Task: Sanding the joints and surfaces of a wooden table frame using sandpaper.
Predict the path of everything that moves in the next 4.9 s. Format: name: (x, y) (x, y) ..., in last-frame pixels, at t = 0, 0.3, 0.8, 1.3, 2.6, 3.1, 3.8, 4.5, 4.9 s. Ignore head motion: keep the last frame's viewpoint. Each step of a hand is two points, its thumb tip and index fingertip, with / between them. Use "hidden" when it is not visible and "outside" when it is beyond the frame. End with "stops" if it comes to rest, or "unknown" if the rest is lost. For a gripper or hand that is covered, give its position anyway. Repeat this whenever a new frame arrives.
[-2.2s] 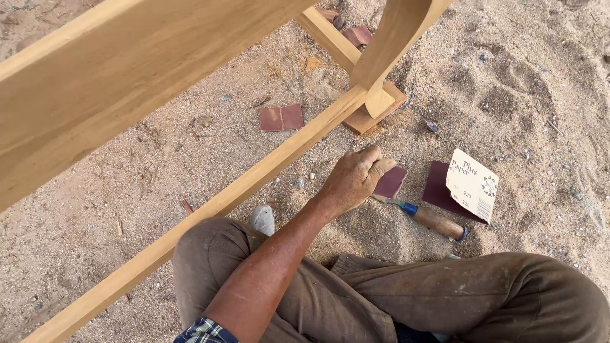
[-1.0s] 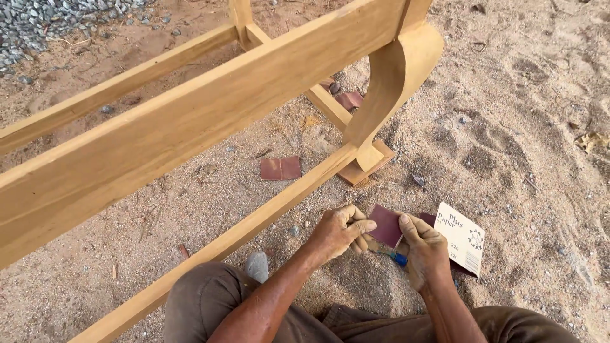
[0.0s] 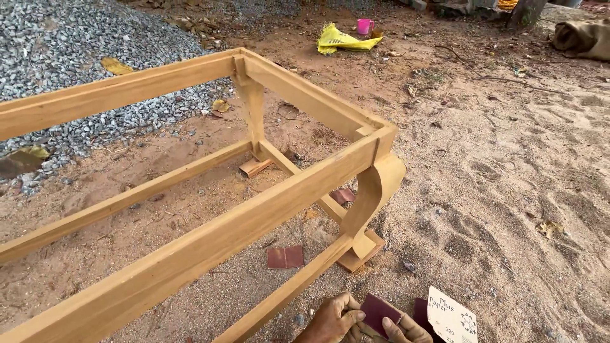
small folded maroon sandpaper piece: (379, 314) (402, 277) (422, 239) (427, 210) (382, 152) (398, 136) (379, 139) (390, 134) (393, 138)
left hand: (362, 314)/(359, 315) (350, 268)/(344, 248) (284, 185)/(278, 165) (333, 113)/(320, 103) (340, 171)/(325, 166) stops
right hand: (386, 318)/(383, 306) (409, 280)/(401, 272) (424, 240)/(429, 232) (425, 210)/(433, 201) (379, 162)/(383, 151) (389, 148)/(400, 138) (373, 152)/(383, 142) (385, 145)/(396, 133) (384, 151)/(392, 140)

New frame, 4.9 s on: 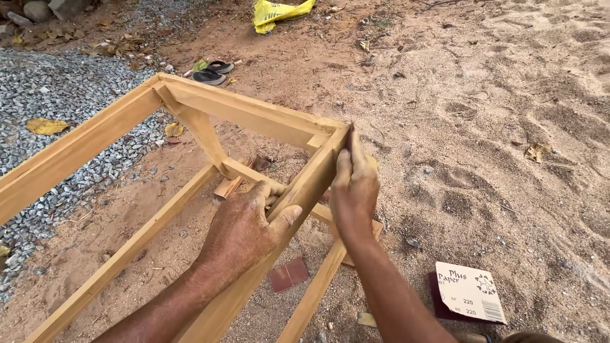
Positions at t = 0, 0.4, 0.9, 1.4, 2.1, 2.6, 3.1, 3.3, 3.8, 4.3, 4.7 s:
small folded maroon sandpaper piece: (349, 139) (336, 159) (355, 143) (367, 145) (364, 152) (367, 144) (357, 159) (365, 152) (366, 147) (348, 158) (354, 136)
right hand: (343, 160)/(349, 140) (338, 169)/(345, 150) (350, 159)/(349, 146) (373, 153)/(357, 152) (362, 160)/(352, 157) (366, 152)/(358, 153) (360, 160)/(351, 155) (364, 161)/(354, 158) (366, 157)/(358, 157) (346, 167)/(340, 158) (350, 153)/(344, 152)

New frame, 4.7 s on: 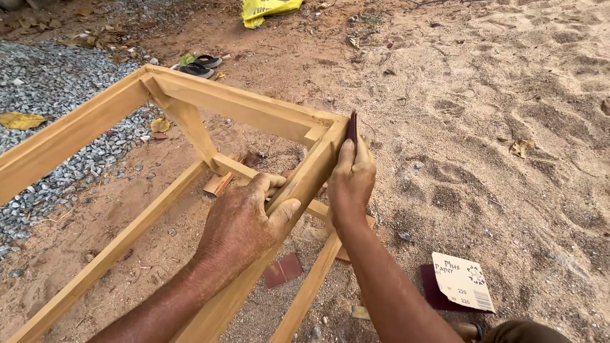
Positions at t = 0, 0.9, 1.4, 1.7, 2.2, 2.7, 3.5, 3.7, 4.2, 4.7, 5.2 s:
small folded maroon sandpaper piece: (352, 131) (343, 132) (334, 150) (336, 149) (348, 127) (336, 151) (332, 161) (335, 153) (352, 133) (350, 149) (354, 149)
right hand: (348, 148)/(342, 146) (340, 154)/(350, 135) (332, 165)/(342, 143) (335, 168)/(341, 148) (347, 147)/(347, 135) (341, 164)/(344, 147) (339, 178)/(338, 165) (339, 171)/(340, 158) (350, 154)/(341, 149) (353, 161)/(344, 154) (355, 162)/(351, 155)

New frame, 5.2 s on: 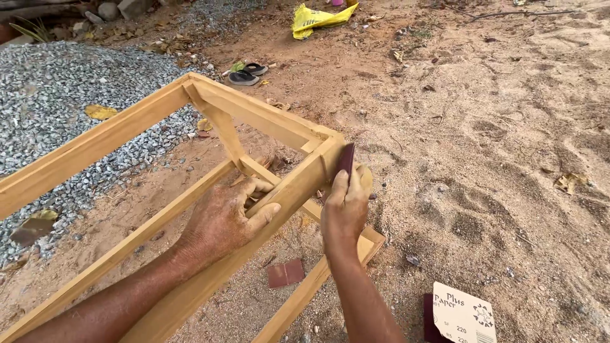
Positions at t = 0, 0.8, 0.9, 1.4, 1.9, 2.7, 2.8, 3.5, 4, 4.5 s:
small folded maroon sandpaper piece: (345, 161) (427, 255) (420, 259) (414, 262) (403, 198) (348, 184) (353, 172) (348, 191) (342, 199) (347, 195)
left hand: (276, 211)/(267, 189) (367, 224)/(360, 166) (370, 222)/(362, 163) (352, 238)/(339, 196) (329, 190)/(298, 155) (317, 193)/(300, 177) (316, 192)/(300, 176) (318, 194)/(299, 182) (312, 193)/(298, 184) (312, 194)/(298, 183)
right hand: (342, 173)/(344, 166) (439, 263)/(430, 256) (432, 265)/(424, 260) (428, 266)/(423, 250) (402, 205)/(406, 202) (349, 177)/(346, 177) (350, 175)/(346, 175) (350, 180)/(345, 180) (344, 184)/(341, 182) (352, 179)/(347, 178)

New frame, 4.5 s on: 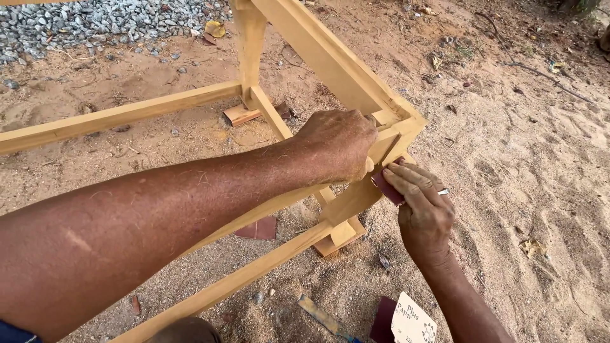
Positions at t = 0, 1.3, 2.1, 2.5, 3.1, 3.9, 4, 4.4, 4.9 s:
small folded maroon sandpaper piece: (390, 183) (393, 180) (409, 159) (395, 167) (408, 156) (398, 174) (388, 185) (398, 171) (395, 174)
right hand: (404, 168)/(399, 165) (404, 166)/(395, 162) (410, 162)/(403, 157) (416, 160)/(400, 157) (410, 165)/(401, 159) (398, 170)/(392, 166) (391, 175)/(386, 171) (399, 171)/(394, 167) (401, 172)/(394, 170)

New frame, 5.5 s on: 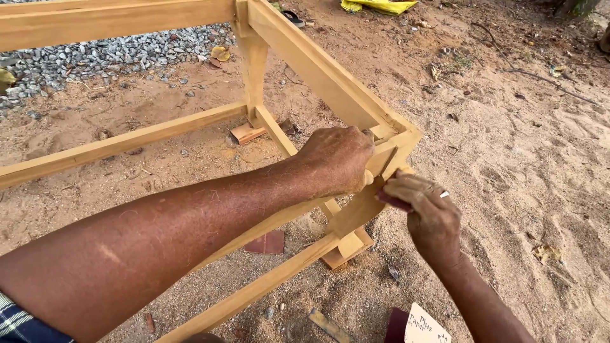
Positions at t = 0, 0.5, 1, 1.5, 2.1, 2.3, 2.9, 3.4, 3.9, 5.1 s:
small folded maroon sandpaper piece: (395, 197) (390, 197) (383, 204) (386, 193) (404, 171) (470, 159) (399, 150) (422, 133) (423, 133) (439, 122)
left hand: (366, 182)/(350, 160) (366, 184)/(349, 160) (365, 182)/(346, 159) (363, 182)/(348, 157) (362, 182)/(349, 155) (361, 184)/(350, 150) (361, 174)/(352, 144) (375, 132)/(357, 137) (364, 136)/(355, 139) (367, 133)/(354, 136)
right hand: (405, 182)/(395, 181) (403, 183)/(393, 182) (397, 186)/(389, 184) (396, 178)/(390, 174) (417, 167)/(402, 161) (457, 163)/(468, 150) (385, 164)/(413, 145) (398, 140)/(418, 143) (403, 130)/(427, 137) (420, 113)/(435, 138)

